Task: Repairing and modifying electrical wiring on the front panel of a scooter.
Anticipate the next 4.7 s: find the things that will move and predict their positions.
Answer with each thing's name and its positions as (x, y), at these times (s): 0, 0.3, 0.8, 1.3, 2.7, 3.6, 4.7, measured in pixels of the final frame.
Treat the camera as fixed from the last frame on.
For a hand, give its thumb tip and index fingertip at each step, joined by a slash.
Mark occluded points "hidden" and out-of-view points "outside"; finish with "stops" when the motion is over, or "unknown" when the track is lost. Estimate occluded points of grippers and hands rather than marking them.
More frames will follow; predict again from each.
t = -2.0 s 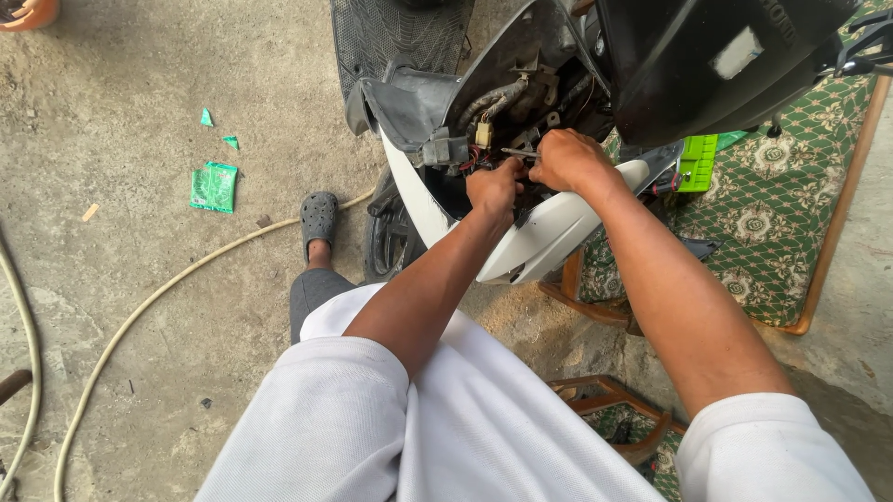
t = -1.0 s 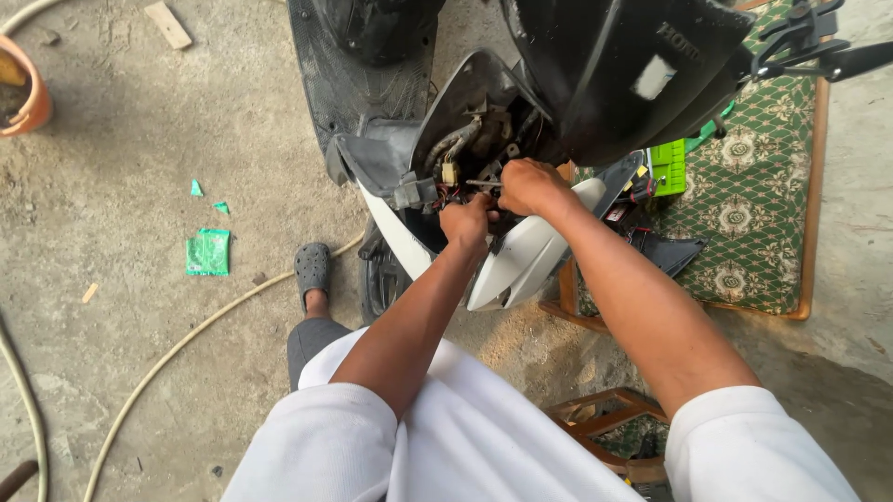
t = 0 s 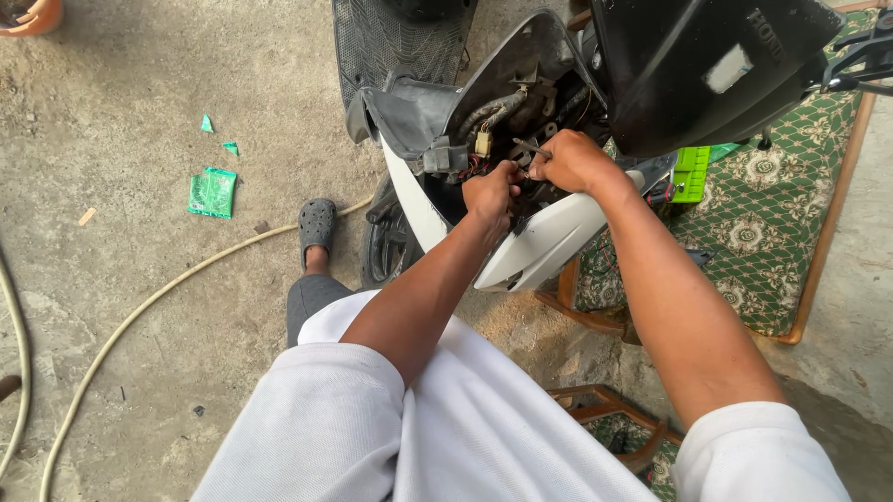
yellow and black screwdriver: (536, 151) (538, 150) (538, 148) (540, 143) (641, 156) (630, 231) (505, 217)
cigarette: hidden hidden hidden hidden hidden (490, 208) (463, 187)
left hand: (513, 164)/(519, 179) (511, 165)/(517, 179) (509, 166)/(517, 176) (503, 161)/(515, 168) (507, 167)/(505, 159) (507, 221)/(504, 213) (484, 199)/(481, 196)
right hand: (535, 175)/(542, 172) (531, 176)/(537, 173) (533, 172)/(535, 169) (537, 165)/(541, 164) (608, 126)/(596, 109) (608, 204)/(601, 191) (496, 209)/(490, 221)

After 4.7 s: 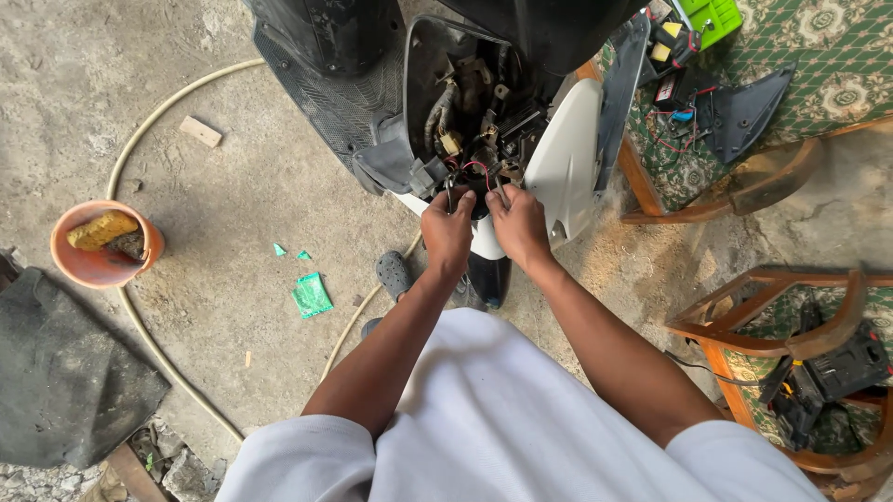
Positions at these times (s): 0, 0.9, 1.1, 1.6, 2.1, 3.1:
yellow and black screwdriver: (502, 195) (539, 172) (508, 178) (493, 175) (557, 187) (665, 346)
red electrical wire: (476, 166) (476, 152) (469, 158) (470, 157) (472, 157) (569, 194)
cigarette: (449, 197) (471, 156) (469, 157) (463, 159) (457, 160) (652, 317)
left hand: (471, 194)/(470, 192) (486, 166)/(482, 162) (482, 174)/(478, 167) (478, 172)/(480, 164) (479, 172)/(476, 167) (660, 339)/(650, 332)
right hand: (488, 194)/(493, 206) (522, 170)/(516, 165) (511, 177)/(506, 153) (492, 176)/(503, 170) (544, 187)/(554, 175) (673, 340)/(665, 338)

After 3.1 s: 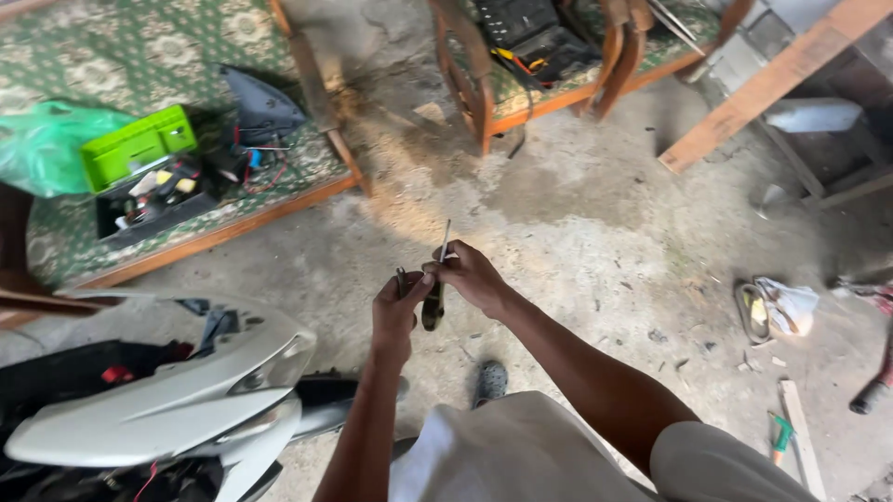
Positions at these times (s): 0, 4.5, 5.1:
yellow and black screwdriver: (440, 272) outside outside
left hand: (427, 280)/(425, 278) outside outside

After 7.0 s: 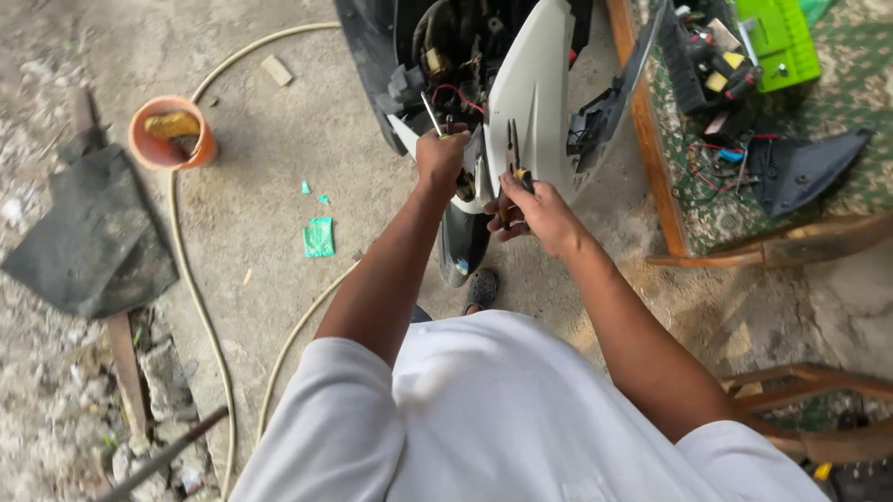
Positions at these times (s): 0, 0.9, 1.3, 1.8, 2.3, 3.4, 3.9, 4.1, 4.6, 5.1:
yellow and black screwdriver: (444, 138) (475, 116) (468, 118) (484, 50) (488, 52) (450, 63) (449, 66) (448, 64) (454, 70) (454, 72)
yellow-handled long-nose pliers: (516, 176) (486, 118) (508, 116) (517, 109) (509, 116) (486, 104) (486, 97) (480, 93) (490, 103) (487, 96)
red electrical wire: (458, 93) (458, 93) (458, 93) hidden hidden (478, 52) (476, 46) (481, 50) (486, 59) (479, 64)
left hand: (467, 135)/(464, 128) (490, 90)/(493, 81) (486, 100)/(487, 84) (476, 67)/(488, 51) (491, 82)/(481, 64) (476, 54)/(479, 63) (474, 62)/(477, 73) (475, 57)/(473, 72) (478, 66)/(478, 78) (476, 70)/(482, 81)
right hand: (507, 176)/(499, 200) (472, 115)/(475, 149) (497, 119)/(500, 145) (504, 108)/(499, 124) (497, 115)/(493, 132) (472, 109)/(467, 125) (469, 105)/(469, 122) (468, 96)/(458, 111) (471, 108)/(467, 119) (468, 105)/(490, 129)

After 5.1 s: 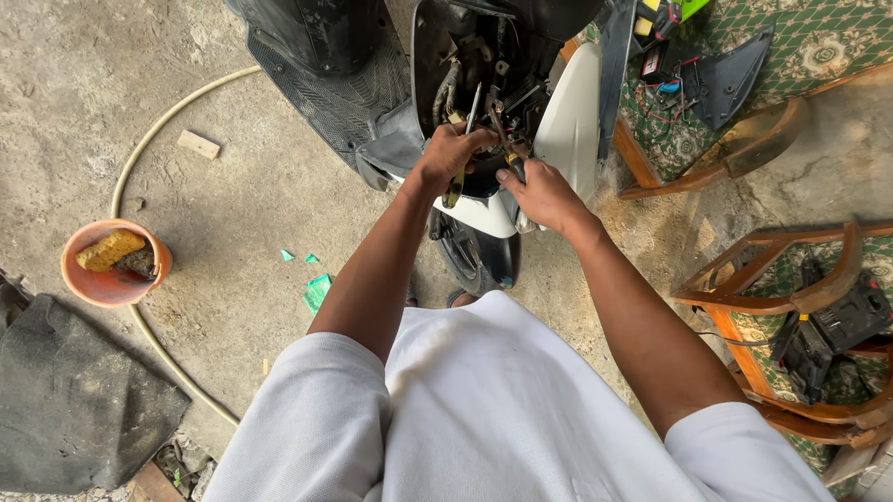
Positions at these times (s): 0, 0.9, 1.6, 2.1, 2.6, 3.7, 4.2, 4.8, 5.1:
right hand: (500, 173)/(521, 184) (500, 161)/(509, 178) (504, 167)/(496, 185) (500, 168)/(491, 183) (499, 172)/(514, 173) (498, 172)/(509, 159) (500, 166)/(500, 181) (498, 146)/(502, 177) (496, 145)/(497, 175)

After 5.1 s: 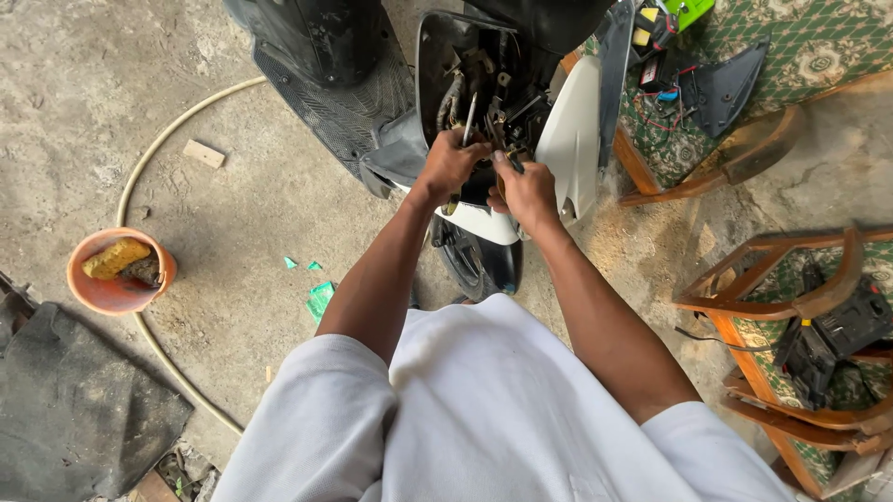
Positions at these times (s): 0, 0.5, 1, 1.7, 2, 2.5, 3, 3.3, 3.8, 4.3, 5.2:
yellow and black screwdriver: (462, 149) (438, 160) (452, 159) (451, 154) (456, 155) (459, 157) (464, 158) (462, 157) (455, 158) stops
yellow-handled long-nose pliers: (507, 158) (521, 141) (522, 147) (509, 168) (500, 167) (499, 167) (503, 168) (496, 168) (491, 165) (487, 163) (503, 179)
red electrical wire: (491, 145) (472, 138) (491, 144) (487, 139) (486, 144) (488, 150) hidden hidden hidden hidden (485, 136)
left hand: (487, 145)/(488, 146) (465, 151)/(469, 154) (480, 150)/(482, 151) (482, 145)/(480, 145) (482, 147)/(484, 145) (486, 151)/(486, 152) (488, 152)/(490, 153) (482, 150)/(484, 154) (474, 150)/(475, 153) (473, 147)/(473, 151) (472, 142)/(476, 145)
right hand: (496, 154)/(497, 182) (514, 153)/(514, 168) (512, 157)/(515, 170) (498, 180)/(514, 207) (490, 179)/(504, 192) (489, 177)/(502, 182) (489, 174)/(494, 198) (482, 171)/(482, 184) (484, 176)/(475, 168) (482, 169)/(475, 162) (496, 179)/(484, 190)

